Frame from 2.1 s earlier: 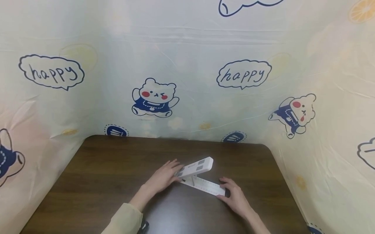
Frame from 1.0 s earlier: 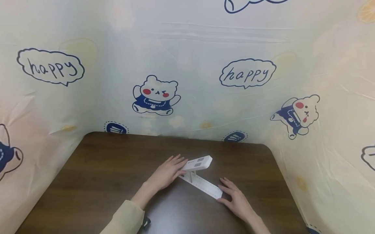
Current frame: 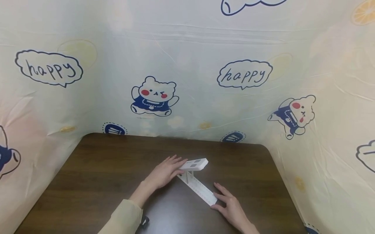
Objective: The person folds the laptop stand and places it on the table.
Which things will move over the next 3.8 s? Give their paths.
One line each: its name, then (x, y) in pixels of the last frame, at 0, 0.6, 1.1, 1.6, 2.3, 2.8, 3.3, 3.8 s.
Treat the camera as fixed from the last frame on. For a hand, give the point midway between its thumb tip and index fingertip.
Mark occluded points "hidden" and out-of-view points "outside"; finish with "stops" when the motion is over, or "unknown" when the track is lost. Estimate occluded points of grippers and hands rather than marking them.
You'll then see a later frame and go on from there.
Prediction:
left hand: (180, 166) (183, 167) (182, 166) (182, 166) (191, 164) stops
right hand: (207, 200) (206, 202) (203, 204) (201, 202) (201, 202) (197, 204) (193, 205) (190, 206)

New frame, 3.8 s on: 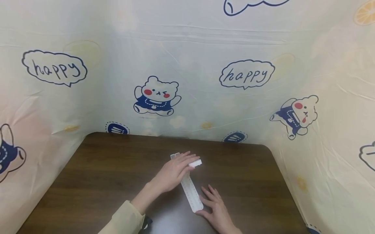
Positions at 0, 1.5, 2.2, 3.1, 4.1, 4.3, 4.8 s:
left hand: (191, 163) (182, 158) (176, 156) (176, 161) (176, 161) (175, 160) (173, 166)
right hand: (191, 205) (183, 204) stops

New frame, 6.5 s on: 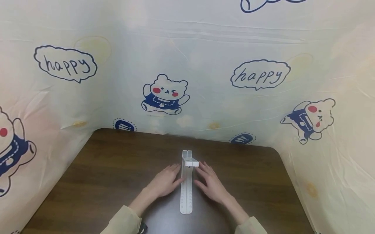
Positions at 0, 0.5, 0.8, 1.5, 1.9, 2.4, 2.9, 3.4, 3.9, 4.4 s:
left hand: (177, 172) (179, 175) (178, 176) (177, 176) (178, 176) (178, 174) (177, 165) (178, 162) (179, 159) (179, 157)
right hand: (189, 174) (187, 176) (187, 178) (186, 178) (185, 177) (184, 176) (188, 166) (189, 161) (188, 160) (188, 158)

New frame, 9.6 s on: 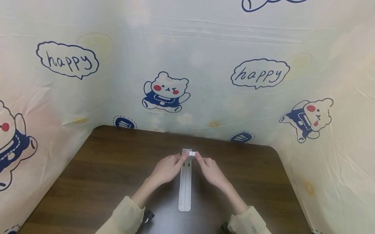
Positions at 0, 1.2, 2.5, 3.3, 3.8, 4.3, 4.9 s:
left hand: (182, 154) (181, 161) (180, 170) (178, 181) (177, 185) unknown
right hand: (189, 156) (189, 163) (187, 172) (185, 184) (185, 188) (184, 192) (182, 196)

